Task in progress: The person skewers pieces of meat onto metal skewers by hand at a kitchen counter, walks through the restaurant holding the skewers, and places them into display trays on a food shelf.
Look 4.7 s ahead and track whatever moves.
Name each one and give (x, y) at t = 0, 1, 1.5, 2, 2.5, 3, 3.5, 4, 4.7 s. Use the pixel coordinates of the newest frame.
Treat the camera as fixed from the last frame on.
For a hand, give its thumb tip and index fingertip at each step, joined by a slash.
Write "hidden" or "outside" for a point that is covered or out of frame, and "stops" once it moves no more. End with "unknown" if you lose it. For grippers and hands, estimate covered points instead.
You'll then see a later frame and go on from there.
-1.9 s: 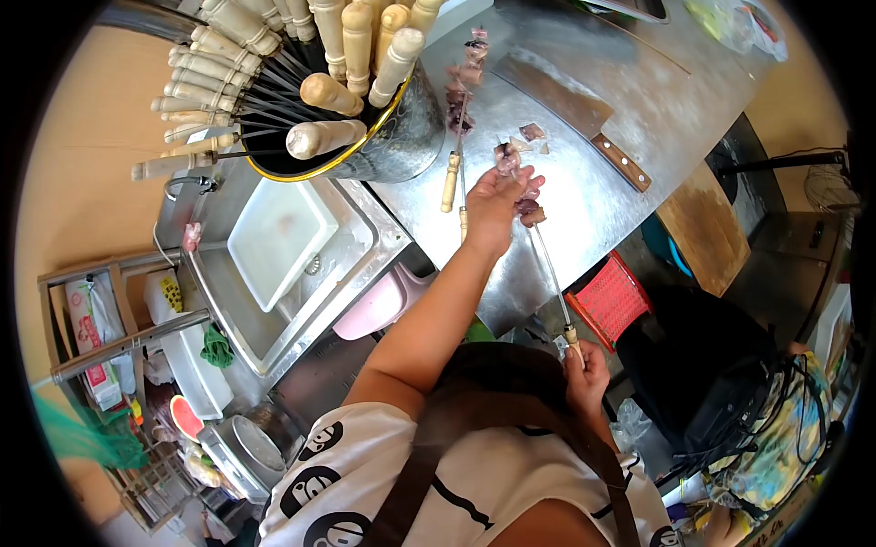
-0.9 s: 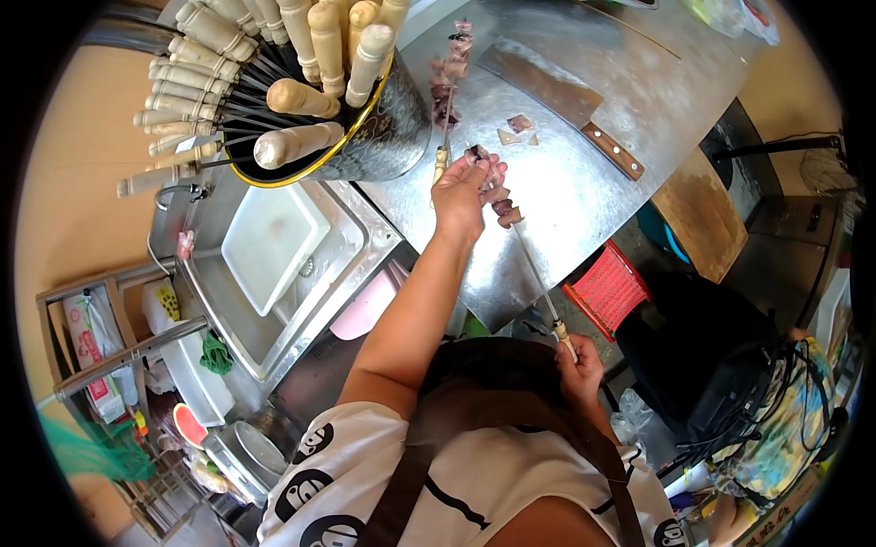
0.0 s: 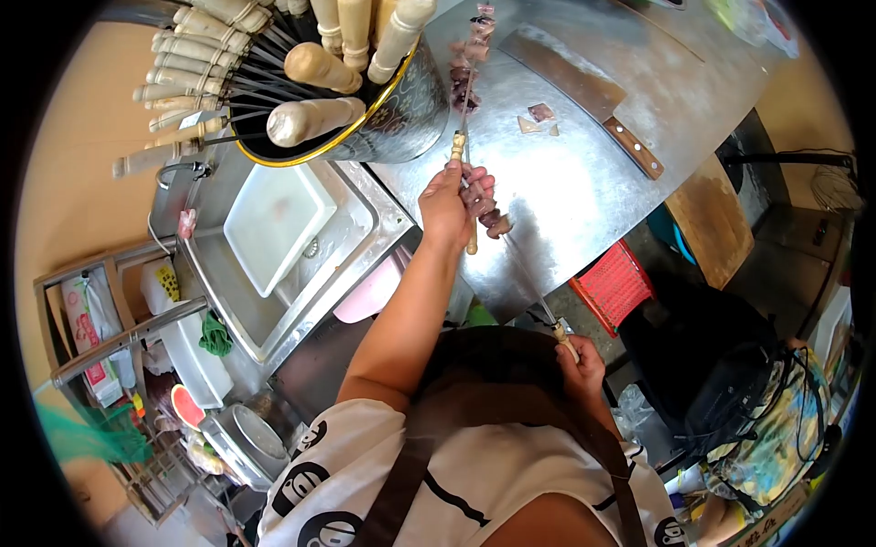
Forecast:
metal meat skewer with wooden handle: (505, 234) (535, 230) (539, 231) (540, 237) (537, 239) (539, 235) (542, 237) (582, 225) (595, 219)
left hand: (454, 162)/(469, 170) (520, 187)/(519, 177) (528, 189)/(534, 182) (516, 178)/(524, 183) (519, 178)/(528, 185) (498, 138)/(503, 141) (506, 152)/(516, 157) (544, 127)/(540, 107) (530, 127)/(525, 115)
right hand: (558, 350)/(564, 344) (566, 341)/(570, 334) (570, 345)/(573, 339) (572, 349)/(576, 344) (572, 348)/(575, 342) (575, 345)/(579, 340) (576, 345)/(580, 340) (602, 342)/(604, 336) (608, 336)/(610, 331)

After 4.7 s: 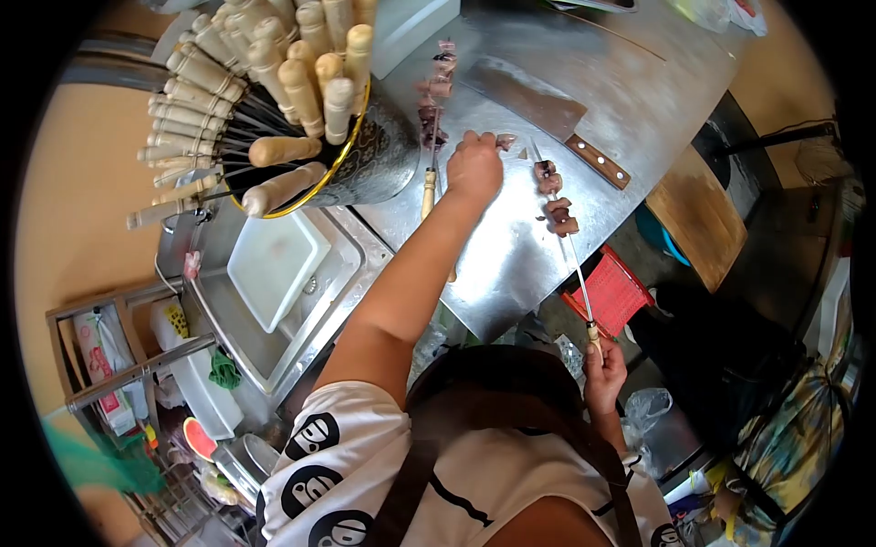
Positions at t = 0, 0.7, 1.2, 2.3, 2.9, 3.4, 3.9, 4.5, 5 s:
metal meat skewer with wooden handle: (567, 237) (569, 236) (571, 235) (546, 255) (533, 262) (522, 262) (521, 261) (515, 261) (512, 261)
small piece of raw meat: (505, 141) (515, 138) (503, 123) (490, 158) (479, 158) (473, 159) (474, 176) hidden hidden
left hand: (494, 157)/(489, 145) (508, 144)/(501, 132) (500, 129)/(507, 126) (476, 154)/(484, 148) (476, 157)/(477, 145) (472, 161)/(475, 147) (467, 162)/(470, 153) (462, 163)/(464, 163) (462, 173)/(467, 175)

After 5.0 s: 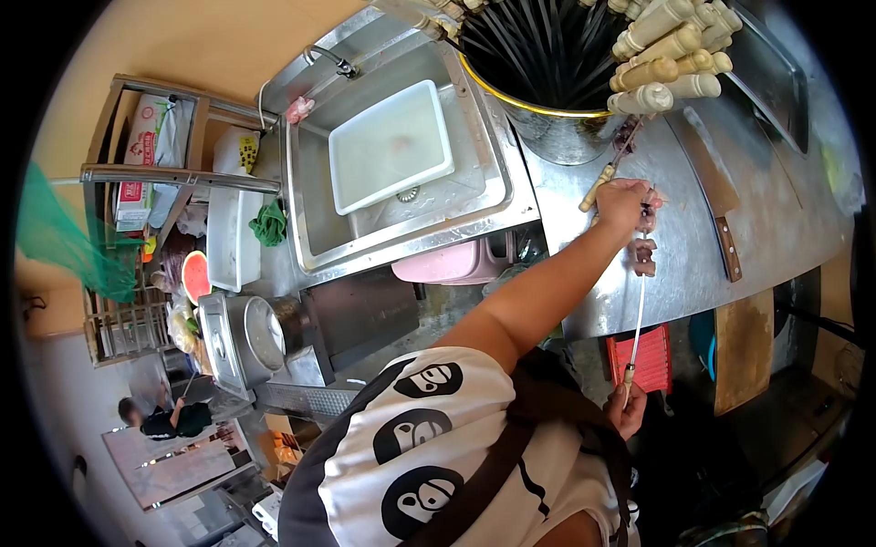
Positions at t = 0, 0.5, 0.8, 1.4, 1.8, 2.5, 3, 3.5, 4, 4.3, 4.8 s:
metal meat skewer with wooden handle: (643, 280) (626, 264) (583, 280) (463, 315) (396, 359) (407, 383) (370, 390) (311, 435) (283, 476) (295, 491) (302, 513)
pair of meat skewers with wooden handles: (623, 146) (623, 146) (623, 146) (623, 146) (623, 146) (654, 159) (507, 370) (323, 429) (298, 482) (308, 496) (316, 519)
left hand: (646, 185)/(648, 190) (636, 203)/(642, 198) (592, 227)/(603, 224) (450, 278)/(460, 270) (366, 317)/(383, 309) (422, 413)/(436, 406) (390, 412)/(395, 402) (329, 455)/(336, 451) (306, 480)/(309, 475) (313, 493)/(316, 488) (319, 513)/(323, 513)
right hand: (619, 389)/(621, 385) (620, 363)/(630, 346) (669, 220)/(686, 198) (540, 332)/(541, 312) (514, 344)/(521, 329) (640, 170)/(642, 180) (500, 422)/(507, 408) (355, 463)/(345, 444) (260, 475)/(260, 467) (269, 488)/(273, 486) (280, 511)/(280, 508)

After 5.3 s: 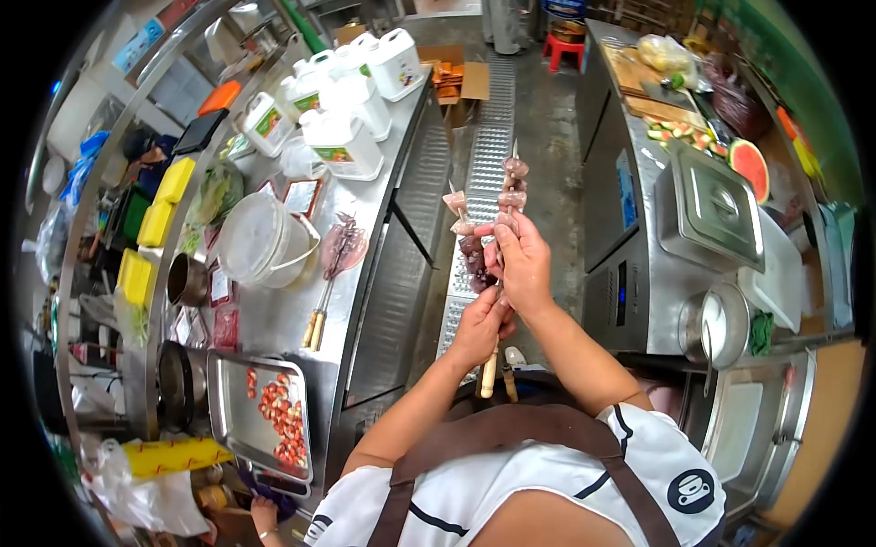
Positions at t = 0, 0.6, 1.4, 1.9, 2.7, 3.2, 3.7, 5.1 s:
metal meat skewer with wooden handle: (505, 260) (482, 235) (455, 233) (448, 242) (442, 204) (437, 219) (371, 291) (327, 194)
pair of meat skewers with wooden handles: (480, 278) (464, 239) (432, 236) (427, 244) (423, 221) (409, 233) (322, 318) (315, 171)
whole squid on wooden-handled skewers: (333, 275) (333, 275) (333, 275) (333, 275) (333, 275) (333, 275) (333, 275) (486, 210)
left hand: (507, 296)/(516, 300) (489, 253)/(503, 258) (467, 256)/(480, 261) (461, 260)/(474, 263) (432, 257)/(442, 256) (434, 257)/(446, 256) (366, 312)/(376, 305) (346, 221)/(355, 220)
right hand: (502, 227)/(490, 219) (480, 222)/(475, 222) (461, 181)/(459, 174) (441, 189)/(443, 181) (442, 154)/(429, 160) (447, 137)/(428, 144) (372, 245)/(371, 244) (495, 229)/(495, 217)

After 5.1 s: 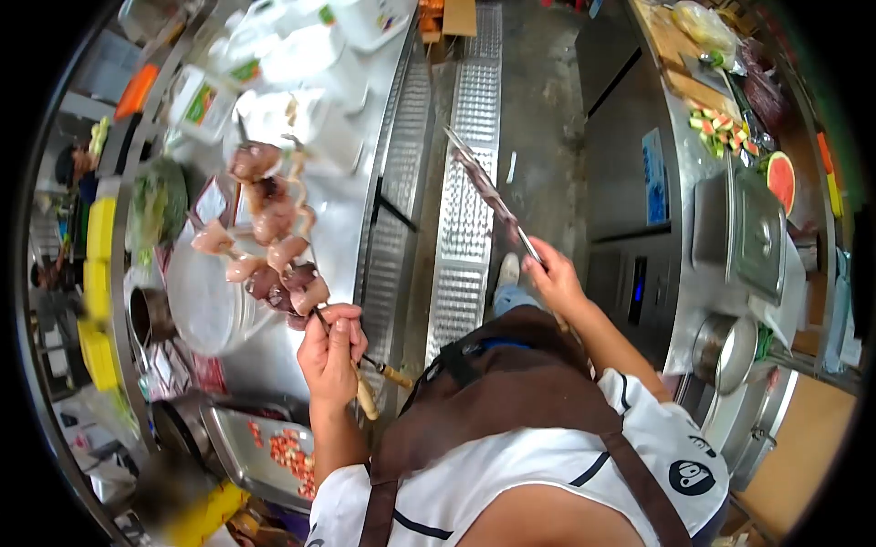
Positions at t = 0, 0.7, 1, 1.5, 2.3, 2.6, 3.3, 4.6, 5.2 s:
metal meat skewer with wooden handle: (298, 273) outside outside outside outside outside outside outside outside
pair of meat skewers with wooden handles: (275, 291) outside outside outside outside outside outside outside outside
whole squid on wooden-handled skewers: (517, 232) (578, 28) outside outside outside outside outside outside outside
left hand: (341, 317)/(353, 310) outside outside outside outside outside outside outside outside
right hand: (529, 259)/(528, 240) (585, 29)/(583, 25) outside outside outside outside outside outside outside

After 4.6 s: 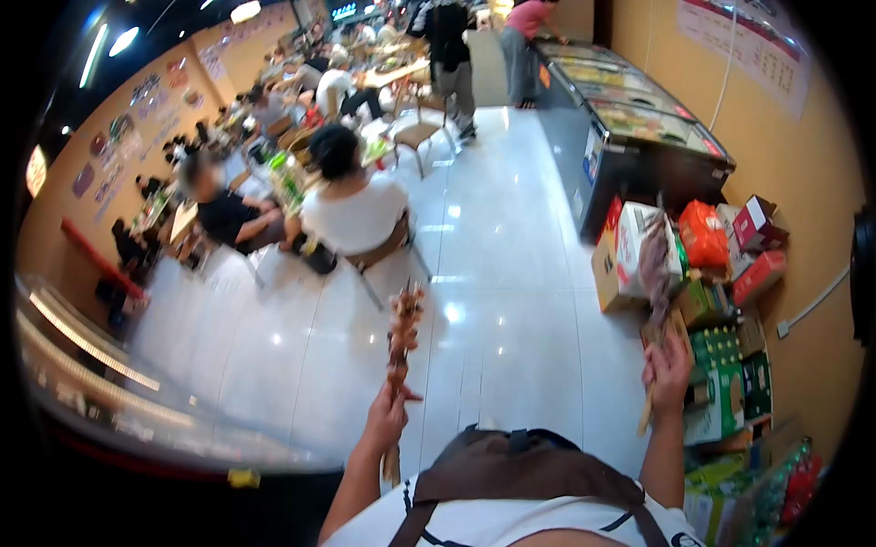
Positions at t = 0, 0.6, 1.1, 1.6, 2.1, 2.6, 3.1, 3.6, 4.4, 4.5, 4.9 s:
metal meat skewer with wooden handle: (397, 376) (478, 130) (467, 75) (461, 57) (460, 42) (451, 35) (458, 27) (452, 26) (455, 19) (456, 19) (462, 15)
pair of meat skewers with wooden handles: (396, 364) (478, 126) (467, 73) (461, 57) (460, 41) (451, 35) (458, 27) (452, 25) (455, 19) (456, 19) (462, 15)
whole squid on wooden-handled skewers: (658, 308) (554, 127) (532, 84) (500, 47) (487, 36) (475, 28) (489, 30) (479, 21) (476, 15) stops
left hand: (405, 392)/(409, 392) (479, 134)/(481, 134) (469, 77)/(470, 78) (463, 59)/(464, 58) (461, 43)/(462, 43) (452, 36)/(453, 36) (458, 28)/(458, 28) (453, 26)/(453, 26) (456, 20)/(456, 19) (456, 19)/(456, 19) (462, 16)/(462, 16)
right hand: (656, 352)/(661, 330) (558, 135)/(559, 133) (536, 89)/(536, 86) (503, 49)/(503, 49) (488, 38)/(489, 38) (476, 28)/(476, 29) (488, 30)/(489, 30) (479, 22)/(479, 22) (476, 16)/(476, 16) stops

